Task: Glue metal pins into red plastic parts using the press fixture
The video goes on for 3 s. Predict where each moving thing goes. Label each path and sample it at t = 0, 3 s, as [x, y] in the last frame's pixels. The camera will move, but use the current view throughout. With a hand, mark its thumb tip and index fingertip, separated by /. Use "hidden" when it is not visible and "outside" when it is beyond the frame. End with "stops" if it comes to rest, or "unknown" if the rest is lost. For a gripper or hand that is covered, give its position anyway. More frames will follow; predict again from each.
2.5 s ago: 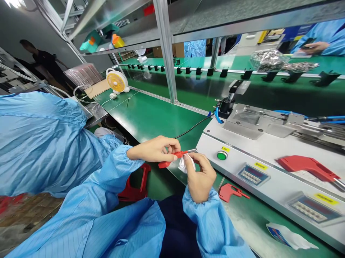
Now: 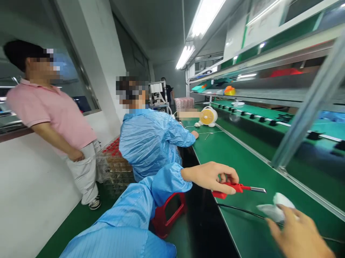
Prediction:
red plastic part with metal tip: [229, 189] outside
left hand: [240, 197]/[235, 188] outside

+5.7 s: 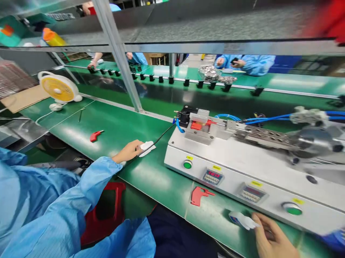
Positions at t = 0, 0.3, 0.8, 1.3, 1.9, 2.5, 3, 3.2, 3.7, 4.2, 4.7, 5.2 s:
red plastic gun-shaped part: [199, 195] [199, 195] [199, 195] [202, 209] [199, 217] [197, 216] [196, 218] [197, 217] [197, 214] [197, 216] [195, 215] [193, 211]
white wiping cloth: [147, 148] [143, 138] hidden hidden hidden hidden hidden hidden hidden hidden hidden hidden
white glue bottle: [243, 221] [243, 221] [243, 221] [245, 233] [232, 247] [228, 244] [228, 245] [227, 244] [227, 244] [229, 244] [233, 236] [227, 229]
left hand: [143, 146]/[143, 144] [145, 143]/[143, 140] [159, 170]/[160, 163] [200, 205]/[199, 198] [204, 219]/[198, 215] [201, 219]/[199, 215] [202, 218]/[199, 216] [200, 219]/[198, 215] [196, 219]/[197, 214] [198, 220]/[197, 215] [199, 216]/[195, 214] [197, 212]/[189, 206]
right hand: [252, 212]/[251, 216] [255, 217]/[249, 217] [258, 227]/[249, 224] [240, 235]/[240, 225] [226, 241]/[220, 235] [221, 237]/[217, 232] [222, 238]/[218, 233] [222, 237]/[217, 232] [222, 238]/[219, 234] [223, 236]/[219, 234] [231, 234]/[229, 226] [226, 237]/[232, 220]

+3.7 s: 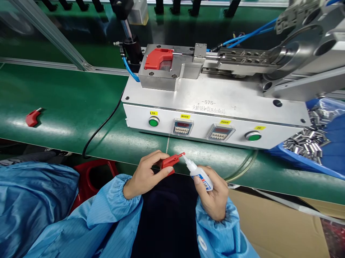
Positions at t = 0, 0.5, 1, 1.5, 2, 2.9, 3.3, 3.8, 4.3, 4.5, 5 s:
red plastic gun-shaped part: [170, 163] [170, 164] [168, 164] [170, 160] [169, 162] [169, 162] [168, 161] [168, 161] [171, 162] [168, 160] [163, 166]
white glue bottle: [199, 176] [202, 175] [206, 168] [206, 165] stops
small metal pin sleeve: hidden hidden hidden hidden hidden hidden hidden hidden outside [338, 167] [190, 162]
left hand: [172, 166]/[172, 162] [173, 166]/[173, 162] [173, 163]/[171, 162] [173, 160]/[169, 157] [171, 161]/[169, 157] [172, 162]/[170, 157] [170, 162]/[169, 157] [170, 162]/[169, 156] [172, 162]/[171, 158] [172, 158]/[170, 158] [167, 160]/[164, 164]
right hand: [195, 173]/[193, 171] [195, 172]/[193, 170] [203, 168]/[202, 162] [201, 170]/[206, 157] [273, 179]/[269, 169] [317, 147]/[323, 154] [308, 151]/[314, 155] [304, 143]/[308, 149] outside [332, 170]/[322, 161] [193, 165]/[188, 162]

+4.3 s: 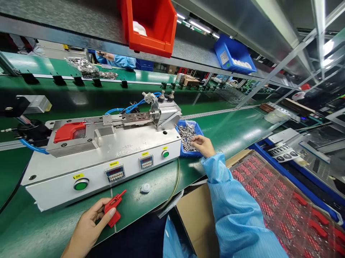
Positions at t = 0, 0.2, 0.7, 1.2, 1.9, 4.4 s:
red plastic part with metal tip: [68, 131] [68, 131] [68, 131] [68, 131] [68, 131] [121, 136]
red plastic gun-shaped part: [114, 209] [108, 208] [95, 219] [83, 214] [79, 215] hidden
small metal pin sleeve: [191, 142] [181, 152] [121, 195] [115, 130] [91, 111] hidden
left hand: [115, 207]/[115, 205] [111, 203]/[112, 205] [99, 209]/[102, 216] [86, 203]/[92, 210] [83, 209]/[90, 213] unknown
right hand: [188, 141]/[192, 140] [178, 154]/[178, 151] [124, 195]/[118, 196] [115, 130]/[113, 129] [91, 111]/[90, 114] [124, 131]/[127, 132]

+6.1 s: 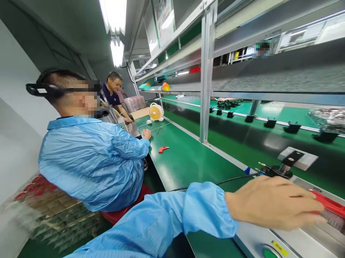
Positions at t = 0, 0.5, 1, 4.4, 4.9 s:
red plastic gun-shaped part: [328, 205] [312, 225] stops
left hand: [317, 210]/[304, 211] outside outside unknown

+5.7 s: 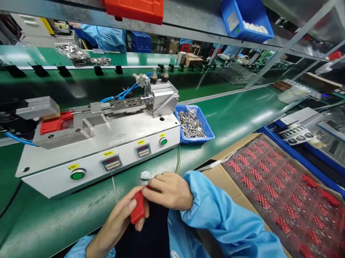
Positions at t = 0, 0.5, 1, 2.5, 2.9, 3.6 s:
red plastic gun-shaped part: [139, 206] [118, 192] [118, 188] stops
left hand: [136, 194]/[148, 187] [114, 194]/[117, 186] [115, 189]/[117, 181] stops
right hand: [147, 189]/[145, 188] [155, 169]/[151, 166] [140, 176]/[141, 172] [140, 178]/[142, 179] stops

